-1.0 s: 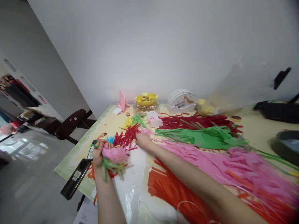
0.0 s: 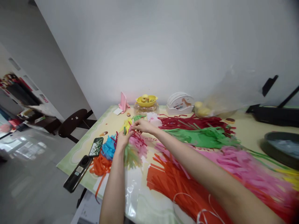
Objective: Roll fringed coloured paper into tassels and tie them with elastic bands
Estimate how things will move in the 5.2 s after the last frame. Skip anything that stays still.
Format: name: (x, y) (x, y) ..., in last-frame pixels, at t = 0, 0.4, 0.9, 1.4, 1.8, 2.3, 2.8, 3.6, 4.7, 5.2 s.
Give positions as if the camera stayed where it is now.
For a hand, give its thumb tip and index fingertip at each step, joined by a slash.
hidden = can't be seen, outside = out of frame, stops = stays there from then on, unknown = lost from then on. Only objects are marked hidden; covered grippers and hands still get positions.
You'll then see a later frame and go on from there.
bunch of multicoloured paper tassels: (134, 149) (131, 150) (95, 189) (104, 218) outside outside (138, 191) (179, 170) (238, 171) (247, 177)
blue paper tassel: (109, 148) (109, 148) (109, 148) (109, 148) (102, 157) (100, 148) (111, 148) (127, 149) stops
thin pale pink ribbon: (199, 208) (199, 208) (199, 208) (199, 208) (199, 208) (199, 208) (199, 208) outside outside outside
left hand: (133, 131)/(132, 132) (129, 130)/(127, 132) (83, 167)/(84, 165) (104, 194)/(104, 202) (101, 204)/(104, 206) (95, 209)/(98, 209) (140, 172)/(139, 167) (189, 156)/(178, 149) (235, 145)/(224, 145) (250, 157)/(239, 161)
right hand: (130, 129)/(133, 131) (130, 132)/(131, 132) (125, 148)/(126, 146) (119, 152)/(120, 148) (113, 165)/(115, 162) (108, 145)/(109, 142) (152, 157)/(150, 155) outside (264, 154)/(262, 159) (252, 151)/(245, 153)

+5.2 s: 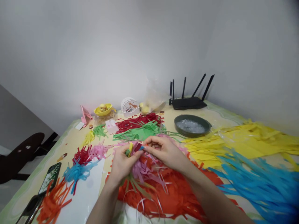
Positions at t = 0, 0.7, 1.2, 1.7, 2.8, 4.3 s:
bunch of multicoloured paper tassels: (143, 167) (142, 168) (138, 159) (141, 161) (146, 166) (141, 160)
thin pale pink ribbon: (154, 199) (158, 201) (160, 193) (161, 193) (163, 196) (162, 193)
left hand: (143, 151)/(141, 155) (144, 148)/(144, 152) (136, 143)/(135, 146) (138, 146)/(139, 150) (146, 151)/(144, 154) (136, 143)/(136, 140)
right hand: (143, 147)/(143, 148) (143, 144)/(144, 146) (143, 146)/(144, 149) (141, 146)/(137, 138) (143, 145)/(140, 146) (145, 146)/(145, 149)

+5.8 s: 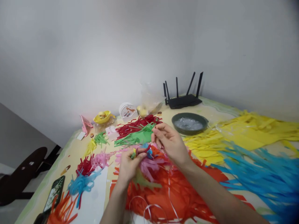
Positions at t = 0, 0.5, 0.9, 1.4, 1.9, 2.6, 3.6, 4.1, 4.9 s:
left hand: (145, 153)/(147, 150) (146, 154)/(148, 158) (136, 147)/(136, 144) (137, 149)/(139, 145) (138, 150)/(139, 148) (146, 154)/(148, 154) (138, 149)/(138, 144) stops
right hand: (149, 133)/(150, 136) (142, 146)/(141, 148) (141, 148)/(140, 151) (140, 148)/(140, 148) (139, 146)/(135, 143) (154, 132)/(154, 134) (145, 142)/(146, 141) (142, 147)/(145, 147) (141, 145)/(139, 138)

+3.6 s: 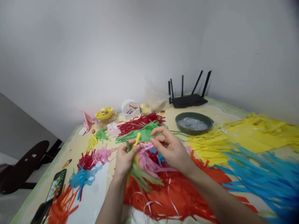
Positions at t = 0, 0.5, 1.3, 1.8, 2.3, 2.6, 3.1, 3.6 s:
bunch of multicoloured paper tassels: (147, 163) (147, 165) (148, 164) (148, 164) (153, 167) (155, 167) (151, 172) (152, 173)
thin pale pink ribbon: (169, 193) (170, 194) (169, 195) (169, 194) (169, 196) (168, 194) (167, 199) (163, 203)
left hand: (141, 145)/(141, 141) (141, 145)/(142, 142) (141, 147)/(142, 142) (140, 147)/(142, 142) (145, 153)/(151, 147) (145, 150)/(151, 145) (143, 147)/(147, 150) (138, 147)/(139, 142)
right hand: (149, 139)/(150, 138) (146, 144)/(149, 144) (145, 142)/(143, 135) (144, 142)/(141, 136) (145, 143)/(146, 146) (154, 134)/(154, 136) (148, 142)/(147, 144) (145, 145)/(145, 141)

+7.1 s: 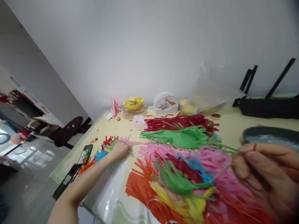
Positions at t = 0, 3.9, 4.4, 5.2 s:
yellow paper tassel: hidden (121, 144) (127, 155) (151, 205)
green paper tassel: (110, 147) (116, 129) (36, 195) (141, 201)
pink paper tassel: (125, 142) (127, 140) (134, 153) (167, 220)
dark red paper tassel: (107, 142) (124, 136) (130, 143) (149, 167)
blue paper tassel: (100, 156) (127, 132) (135, 145) (169, 201)
orange paper tassel: (87, 166) (87, 166) (82, 183) (169, 170)
left hand: (127, 151)/(130, 151) (123, 129)/(123, 127) (67, 190)/(73, 188) (154, 159)/(150, 151)

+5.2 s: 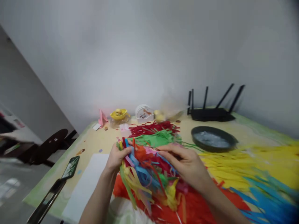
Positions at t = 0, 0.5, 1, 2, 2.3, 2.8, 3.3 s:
yellow paper tassel: (133, 182) (152, 176) (153, 177) (156, 179) (155, 178) (153, 179) (155, 176)
green paper tassel: (125, 180) (142, 159) (143, 150) (150, 154) (152, 155) (143, 166) (147, 153)
pink paper tassel: (143, 190) (150, 163) (149, 160) (154, 164) (157, 165) (158, 176) (153, 162)
dark red paper tassel: (131, 157) (145, 156) (143, 142) (152, 148) (152, 148) (149, 146) (148, 144)
blue paper tassel: (143, 173) (160, 165) (160, 165) (163, 164) (166, 169) (162, 160) (163, 159)
orange paper tassel: (144, 157) (153, 148) (154, 148) (163, 152) hidden hidden hidden
thin pale pink ribbon: (178, 215) (157, 194) stops
left hand: (133, 148)/(132, 145) (153, 147)/(150, 145) (152, 146)/(151, 145) (161, 152)/(159, 156) (162, 152)/(161, 157) (158, 149)/(160, 150) (155, 146)/(156, 143)
right hand: (161, 152)/(156, 151) (158, 145)/(156, 148) (158, 145)/(158, 145) (175, 136)/(174, 139) (158, 147)/(156, 148) (167, 141)/(163, 142) (161, 145)/(159, 147)

